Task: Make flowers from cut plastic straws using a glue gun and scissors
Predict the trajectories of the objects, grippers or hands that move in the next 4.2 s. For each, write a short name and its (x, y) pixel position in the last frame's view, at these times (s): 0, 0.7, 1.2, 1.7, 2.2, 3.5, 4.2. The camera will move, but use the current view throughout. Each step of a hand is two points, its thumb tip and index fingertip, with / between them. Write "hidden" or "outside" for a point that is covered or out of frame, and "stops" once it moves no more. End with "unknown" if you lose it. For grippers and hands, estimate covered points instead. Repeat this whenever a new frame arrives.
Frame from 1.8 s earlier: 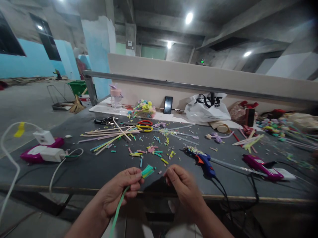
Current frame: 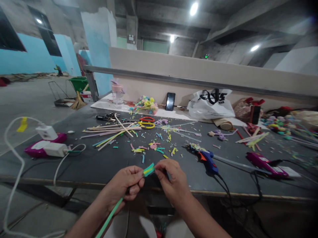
green straw flower with long stem: (122, 198) (125, 196) (125, 199) (127, 191) (132, 186) (131, 189) (131, 189)
blue hot glue gun: (207, 158) (207, 158) (207, 158) (207, 157) (212, 156) (171, 177) (171, 177)
left hand: (147, 172)/(142, 178) (146, 168)/(142, 174) (149, 174)/(142, 175) (144, 171)/(140, 179) (136, 176)/(136, 170) (141, 162)/(138, 168) (141, 162)/(138, 169)
right hand: (158, 170)/(155, 171) (167, 167)/(163, 165) (165, 177)/(164, 184) (209, 167)/(209, 164) (213, 162)/(213, 162) (167, 192)/(164, 176) (167, 192)/(163, 185)

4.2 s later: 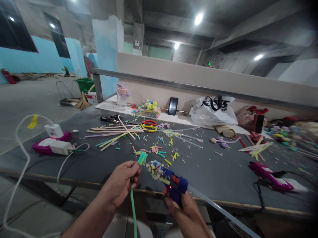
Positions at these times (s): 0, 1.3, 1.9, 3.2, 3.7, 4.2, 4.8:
green straw flower with long stem: (132, 191) (120, 187) (122, 186) (130, 193) (129, 197) (128, 199) (126, 200)
blue hot glue gun: (172, 181) (201, 163) (204, 164) stops
short pink straw piece: hidden hidden (139, 150) (149, 169) (146, 173) stops
left hand: (143, 165)/(139, 171) (128, 163)/(126, 166) (130, 162)/(127, 166) (144, 172)/(143, 175) (145, 173)/(142, 178) (144, 175)/(140, 180) (145, 177)/(141, 182)
right hand: (167, 196)/(164, 189) (204, 155)/(206, 163) (145, 150)/(141, 151) (155, 164)/(154, 169) (148, 166)/(151, 170) stops

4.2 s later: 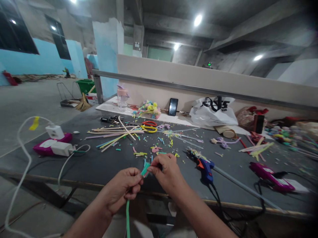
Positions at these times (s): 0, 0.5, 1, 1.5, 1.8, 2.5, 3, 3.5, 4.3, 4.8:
green straw flower with long stem: (128, 200) (127, 202) (126, 201) (125, 203) (125, 202) (121, 193) (122, 188) (130, 184) (141, 195) (139, 198)
blue hot glue gun: (205, 165) (205, 165) (205, 165) (205, 165) (205, 165) (205, 164) (227, 158) (224, 172) (181, 189) (179, 188)
short pink straw piece: (147, 174) (147, 176) (147, 173) (147, 176) (147, 174) (134, 161) (137, 158) hidden hidden hidden
left hand: (145, 177)/(141, 181) (145, 178)/(141, 184) (144, 178)/(140, 182) (144, 179)/(140, 184) (142, 180)/(139, 186) (133, 170)/(134, 175) (133, 169)/(131, 173) (137, 165)/(133, 176) (148, 178)/(142, 186) (148, 177)/(142, 184)
right hand: (149, 167)/(152, 168) (148, 169)/(152, 169) (152, 167)/(153, 168) (150, 169)/(152, 171) (159, 165)/(156, 164) (202, 166)/(206, 170) (229, 168)/(227, 163) (217, 180)/(213, 172) (176, 205)/(172, 185) unknown

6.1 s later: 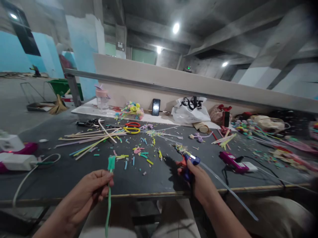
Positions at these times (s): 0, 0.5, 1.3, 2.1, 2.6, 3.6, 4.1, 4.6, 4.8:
green straw flower with long stem: (109, 194) (103, 183) (108, 181) (116, 179) (115, 180) (115, 184) stops
short pink straw piece: hidden hidden (141, 149) (139, 148) (122, 155) (125, 158) (125, 158) hidden hidden
left hand: (115, 174)/(111, 184) (109, 165)/(105, 176) (117, 165)/(112, 176) (123, 164)/(118, 173) (122, 166)/(118, 172) (124, 168)/(119, 171) stops
right hand: (185, 160)/(181, 161) (188, 152)/(190, 158) (145, 149)/(143, 151) (142, 149)/(140, 150) (124, 155)/(124, 156) (127, 157)/(125, 157) (127, 156)/(125, 157) (127, 155)/(124, 152) (126, 155)/(124, 153)

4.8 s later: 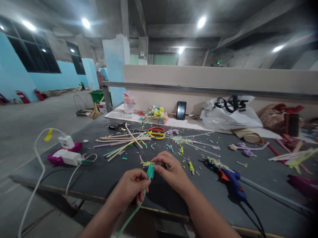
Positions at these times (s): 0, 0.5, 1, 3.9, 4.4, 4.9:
green straw flower with long stem: (144, 198) (144, 197) (142, 197) (145, 217) (144, 220) (144, 215)
blue hot glue gun: (229, 176) (229, 176) (229, 176) hidden hidden (201, 209)
left hand: (152, 180)/(147, 184) (151, 180)/(147, 182) (150, 175)/(147, 184) (154, 196)/(147, 200) (153, 197)/(148, 201) (152, 193)/(146, 200)
right hand: (154, 166)/(151, 163) (154, 172)/(151, 159) (174, 152)/(171, 148) unknown

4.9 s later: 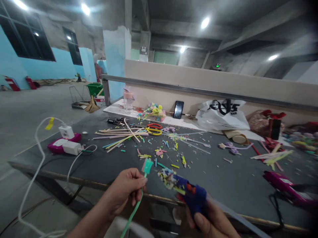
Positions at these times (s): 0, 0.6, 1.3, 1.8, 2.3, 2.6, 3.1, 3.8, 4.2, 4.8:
green straw flower with long stem: (141, 196) (135, 187) (133, 187) (131, 189) (129, 190) stops
blue hot glue gun: (189, 192) (215, 170) (210, 168) stops
short teal straw piece: (161, 165) (161, 165) (161, 165) (155, 165) (147, 164) stops
left hand: (149, 179)/(143, 185) (143, 169)/(138, 179) (144, 170)/(139, 178) (144, 170)/(140, 177) (145, 171)/(140, 176) (144, 172)/(140, 176) (144, 174)/(140, 177) (143, 175)/(141, 176) (145, 171)/(139, 178) (144, 171)/(140, 176)
right hand: (198, 210)/(187, 193) (215, 171)/(216, 175) (166, 167)/(164, 166) (163, 161)/(159, 164) (153, 161)/(149, 162) (152, 161)/(149, 162) (152, 161)/(148, 162) (149, 159)/(148, 161) (158, 153)/(157, 150) (151, 162)/(153, 151)

